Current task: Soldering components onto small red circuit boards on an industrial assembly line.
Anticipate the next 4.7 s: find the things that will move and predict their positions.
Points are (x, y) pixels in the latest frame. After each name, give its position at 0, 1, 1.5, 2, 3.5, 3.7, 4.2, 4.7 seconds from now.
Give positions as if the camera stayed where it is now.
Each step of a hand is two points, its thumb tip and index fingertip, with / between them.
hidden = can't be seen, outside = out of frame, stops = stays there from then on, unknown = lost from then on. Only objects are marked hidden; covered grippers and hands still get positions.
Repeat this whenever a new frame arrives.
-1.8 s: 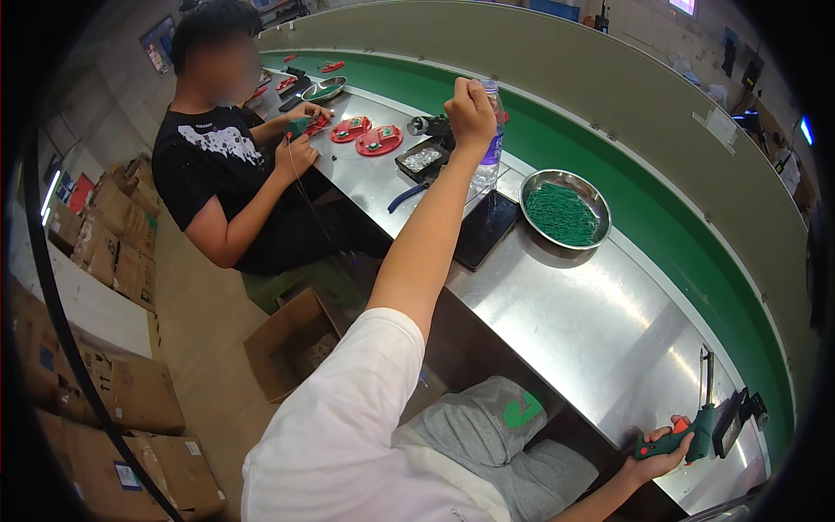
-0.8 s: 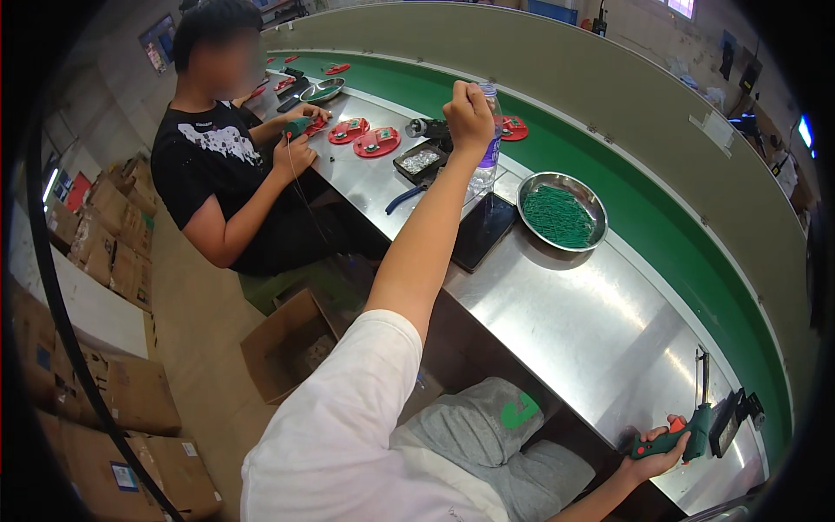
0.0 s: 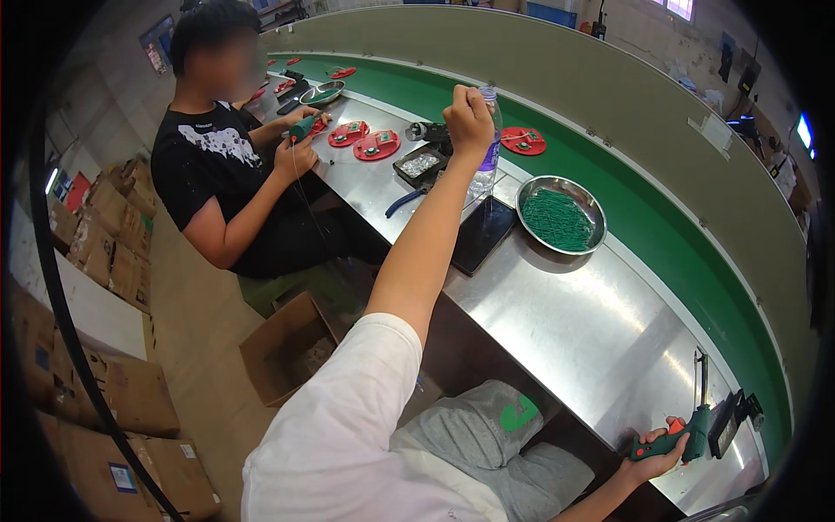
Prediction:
water bottle with purple label: (484, 147) (548, 138) (698, 495) hidden hidden (744, 411) (591, 281) (579, 270)
left hand: (473, 85)/(478, 99) (583, 89)/(562, 83) unknown

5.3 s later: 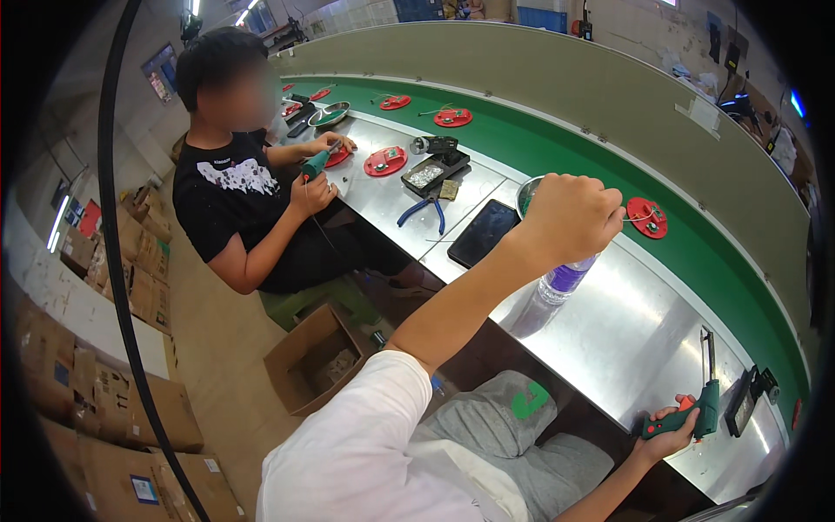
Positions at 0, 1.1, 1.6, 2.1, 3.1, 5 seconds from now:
water bottle with purple label: (569, 265) (569, 266) (571, 242) (567, 246) (579, 246) (490, 149)
purple bottle cap: hidden (598, 200) (595, 196) (598, 195) (600, 199) (490, 99)
green soldering gun: (706, 407) (709, 406) (709, 406) (711, 405) (707, 409) (711, 452)
round red circuit board: (646, 218) (646, 218) (646, 218) (646, 218) (646, 218) (665, 290)
left hand: (616, 210)/(596, 216) (620, 198)/(611, 190) (610, 199)/(583, 181) (604, 206)/(585, 195) (607, 242)/(587, 212) (674, 266)/(669, 261)
right hand: (699, 409)/(689, 395) (701, 408)/(690, 394) (701, 408)/(690, 394) (704, 405)/(691, 393) (698, 412)/(687, 397) (703, 449)/(700, 433)

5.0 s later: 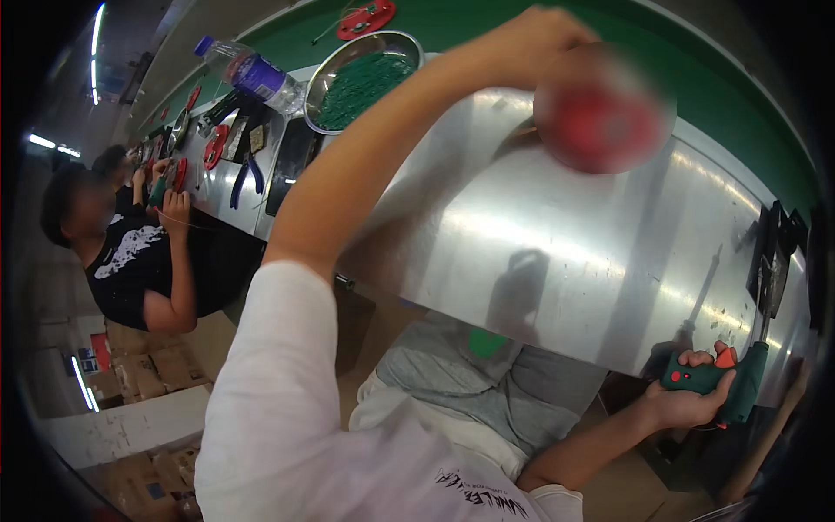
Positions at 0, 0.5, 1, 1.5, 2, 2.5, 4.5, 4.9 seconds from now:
green soldering gun: (744, 381) (753, 376) (762, 371) (757, 388) (758, 389) (741, 387) (701, 298) (699, 298)
round red circuit board: (603, 124) (480, 205) (478, 195) stops
left hand: (606, 76)/(596, 70) (478, 143)/(492, 134) (398, 84)/(399, 80) (391, 77)/(386, 79) (361, 45)/(364, 44) (408, 76)/(430, 77) (464, 202)/(461, 203) (448, 204)/(448, 204)
right hand: (732, 376)/(726, 343) (754, 373)/(739, 359) (745, 368)/(743, 349) (746, 383)/(740, 355) (745, 385)/(737, 360) (717, 395)/(715, 354) (672, 324)/(659, 291) (669, 320)/(667, 279)

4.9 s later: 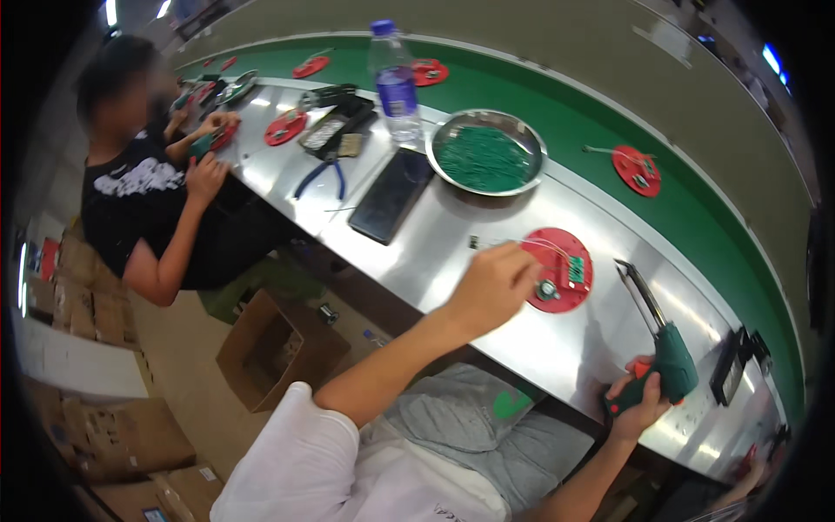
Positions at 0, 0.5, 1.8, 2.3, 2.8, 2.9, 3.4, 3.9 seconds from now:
green soldering gun: (673, 361) (646, 360) (682, 356) (701, 391) (712, 418) (714, 422) (704, 460) (702, 456)
round red circuit board: (555, 269) (555, 269) (555, 269) (555, 269) (583, 295) (574, 309) (709, 185) (709, 185)
round red circuit board: (637, 170) (637, 170) (637, 170) (637, 170) (637, 170) (637, 170) (727, 249) (685, 279)
left hand: (536, 266)/(533, 266) (552, 281)/(554, 273) (548, 281)/(551, 274) (557, 286)/(559, 272) (582, 306)/(593, 275) (586, 319)/(596, 290) (701, 229)/(699, 208) (671, 255)/(666, 245)
right hand: (653, 373)/(652, 351) (625, 375)/(632, 347) (665, 371)/(655, 357) (681, 351)/(665, 343) (701, 424)/(691, 415) (702, 428)/(692, 418) (699, 454)/(694, 440) (697, 448)/(692, 434)

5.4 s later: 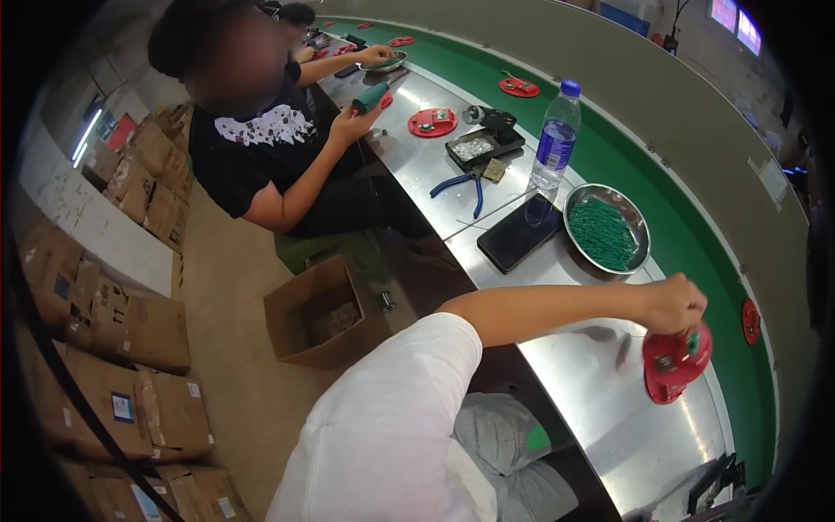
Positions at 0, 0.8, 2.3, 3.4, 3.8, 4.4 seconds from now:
green soldering gun: hidden hidden outside outside (654, 491) (647, 460)
round red circuit board: (678, 348) (625, 365) (616, 342) (630, 358) stops
left hand: (692, 319)/(684, 323) (643, 363)/(637, 358) (637, 343)/(637, 330) (640, 197)/(643, 197) (640, 340)/(642, 337) (623, 353)/(624, 351)
right hand: outside outside outside outside (638, 490)/(645, 470) (623, 461)/(634, 447)

